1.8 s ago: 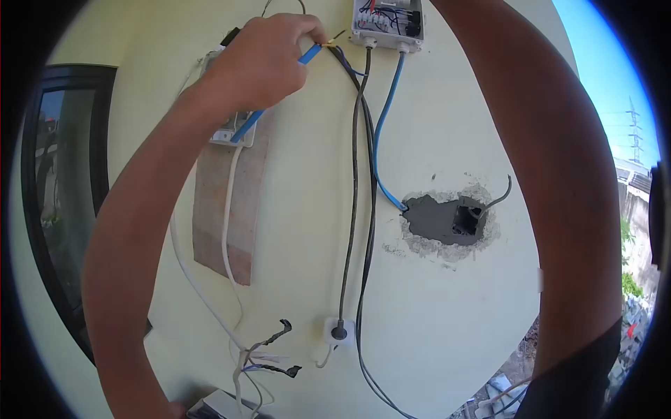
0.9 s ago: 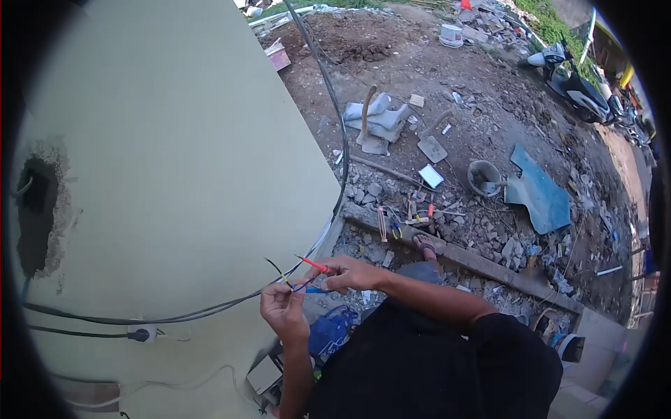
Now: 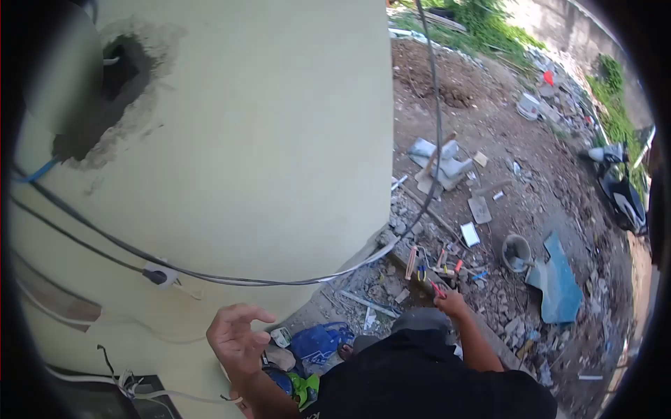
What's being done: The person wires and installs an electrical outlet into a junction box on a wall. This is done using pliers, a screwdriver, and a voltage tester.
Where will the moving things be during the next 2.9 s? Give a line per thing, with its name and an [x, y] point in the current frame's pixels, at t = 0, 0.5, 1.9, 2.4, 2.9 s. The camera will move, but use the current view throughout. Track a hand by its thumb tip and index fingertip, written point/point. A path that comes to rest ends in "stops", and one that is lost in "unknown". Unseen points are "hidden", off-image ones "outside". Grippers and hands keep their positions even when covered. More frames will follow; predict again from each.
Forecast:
red tester screwdriver: [439, 293] [290, 277] hidden hidden hidden
right hand: [436, 302]/[438, 303] [294, 299]/[296, 296] unknown

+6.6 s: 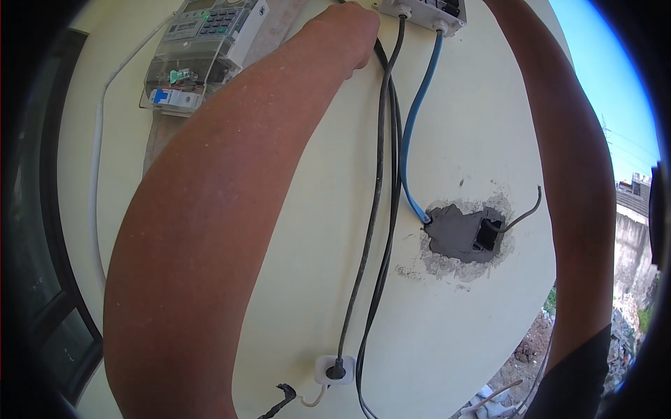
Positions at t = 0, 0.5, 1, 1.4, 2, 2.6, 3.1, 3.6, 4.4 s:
red tester screwdriver: hidden hidden hidden [555, 149] [537, 183] stops

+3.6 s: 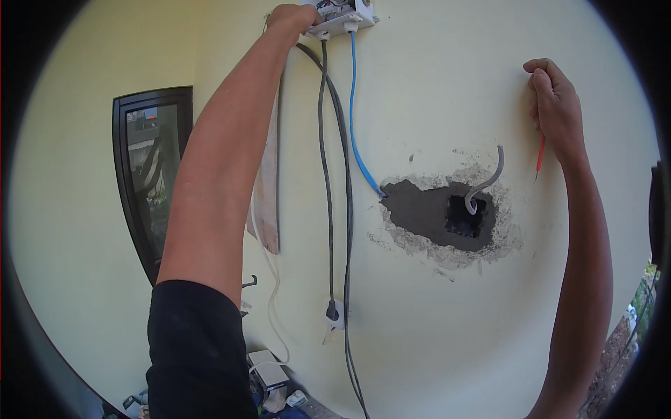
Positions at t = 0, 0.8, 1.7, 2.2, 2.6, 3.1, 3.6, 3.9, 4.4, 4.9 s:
red tester screwdriver: [542, 141] [544, 143] [544, 142] [545, 141] [545, 141] [546, 142] [545, 142] [545, 139] [510, 45] outside

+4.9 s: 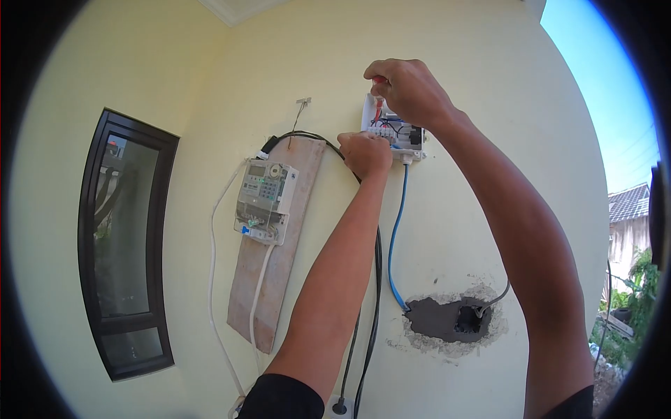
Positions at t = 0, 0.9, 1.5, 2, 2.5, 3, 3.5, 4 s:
red tester screwdriver: [379, 106] [373, 111] [368, 117] [370, 125] [372, 119] stops
right hand: [377, 83]/[373, 75] [370, 91]/[365, 83] [360, 99]/[360, 90] [350, 98]/[357, 97] [359, 104]/[367, 97] [359, 102]/[370, 97] [357, 106]/[366, 104] [363, 104]/[371, 100]

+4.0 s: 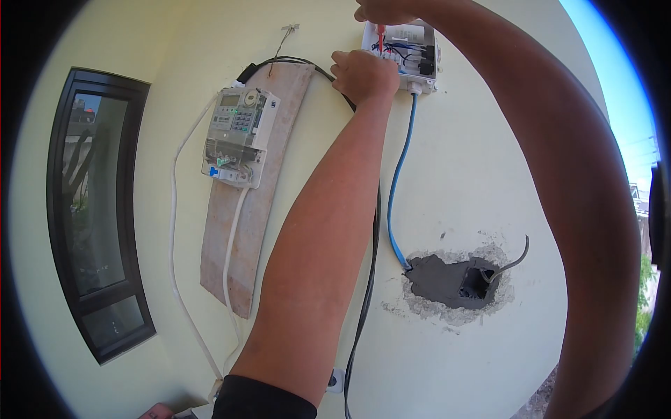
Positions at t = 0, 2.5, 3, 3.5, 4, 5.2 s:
red tester screwdriver: [381, 32] [378, 37] [619, 74] hidden outside outside
left hand: [378, 62]/[365, 63] [385, 61]/[362, 59] [368, 63]/[352, 56] [375, 61]/[353, 56] [364, 47]/[367, 40] [399, 188]/[395, 166]

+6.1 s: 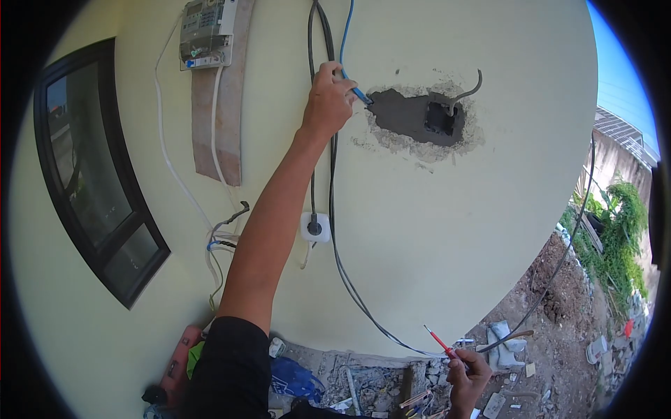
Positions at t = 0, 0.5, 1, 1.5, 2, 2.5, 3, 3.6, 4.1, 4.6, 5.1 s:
red tester screwdriver: [449, 351] [440, 341] [439, 341] [433, 336] [435, 344] [448, 354] [443, 343] [433, 304] [347, 62] [338, 66] [328, 77]
long blue cable: [341, 54] [341, 48] [348, 41] [342, 34] [341, 34] [341, 32] [340, 32] [343, 38] [348, 28] [348, 36] [349, 36]
left hand: [351, 95]/[353, 81] [356, 90]/[356, 79] [342, 53]/[338, 50] [335, 60]/[332, 65] [336, 42]/[330, 42] [344, 2]/[340, 2] outside outside outside stops
right hand: [456, 357]/[459, 353] [448, 348]/[448, 342] [446, 346]/[447, 339] [440, 342]/[440, 336] [441, 352]/[443, 347] [453, 359]/[454, 353] [448, 349]/[449, 343] [435, 312]/[431, 307] [346, 69]/[357, 74] stops

